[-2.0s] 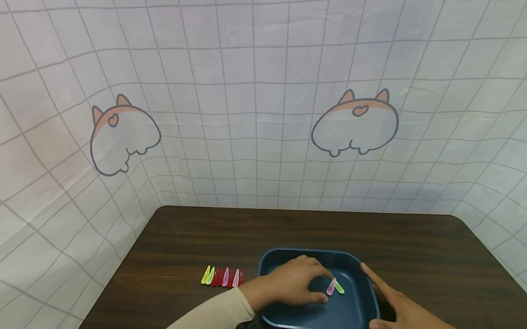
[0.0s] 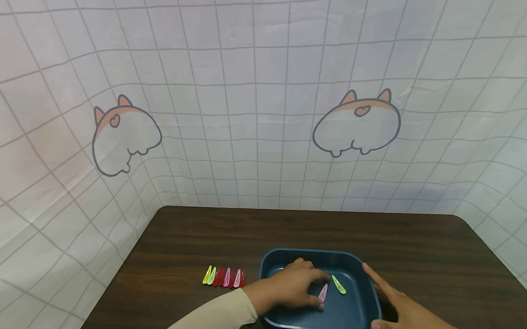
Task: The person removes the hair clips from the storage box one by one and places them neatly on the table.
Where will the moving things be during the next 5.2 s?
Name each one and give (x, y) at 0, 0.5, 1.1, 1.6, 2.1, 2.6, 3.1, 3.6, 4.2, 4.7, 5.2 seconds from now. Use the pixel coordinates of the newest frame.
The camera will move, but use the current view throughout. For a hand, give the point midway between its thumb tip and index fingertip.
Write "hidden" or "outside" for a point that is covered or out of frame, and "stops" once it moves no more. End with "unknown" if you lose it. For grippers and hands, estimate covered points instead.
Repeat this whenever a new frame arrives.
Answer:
pink hair clip: (324, 292) (323, 292) (323, 294) (321, 284) (305, 272) (284, 264) (267, 261) (250, 262) (230, 263) (217, 266) (207, 269)
left hand: (325, 288) (326, 288) (324, 290) (323, 280) (307, 266) (286, 259) (270, 257) (253, 257) (234, 258) (221, 260) (212, 262)

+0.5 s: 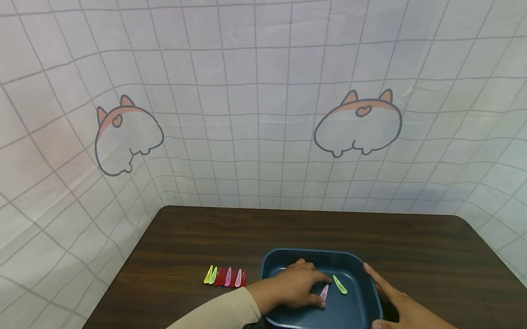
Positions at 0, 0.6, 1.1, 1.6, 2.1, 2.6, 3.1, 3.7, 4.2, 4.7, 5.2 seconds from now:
pink hair clip: (324, 292) (324, 294) (322, 284) (306, 272) (285, 264) (268, 261) (251, 262) (232, 263) (218, 265) (208, 269) (203, 272)
left hand: (327, 288) (326, 291) (324, 280) (308, 266) (287, 259) (271, 256) (255, 257) (236, 258) (222, 259) (213, 262) (209, 265)

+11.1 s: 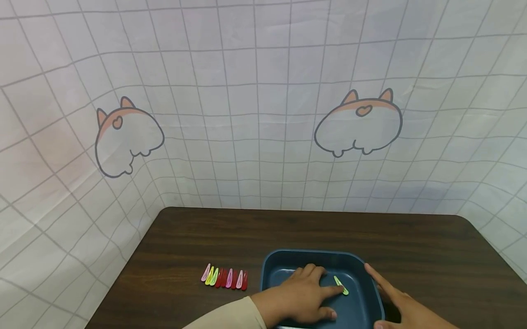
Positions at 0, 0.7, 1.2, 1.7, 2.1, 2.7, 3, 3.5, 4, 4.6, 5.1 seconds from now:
light green hair clip: (342, 286) (338, 289) (332, 295) (331, 292) (333, 297) (331, 300) (331, 301) (328, 298) (322, 286) (311, 277) (293, 268)
left hand: (339, 296) (336, 298) (331, 301) (328, 291) (331, 294) (332, 296) (332, 297) (329, 295) (323, 281) (311, 274) (293, 266)

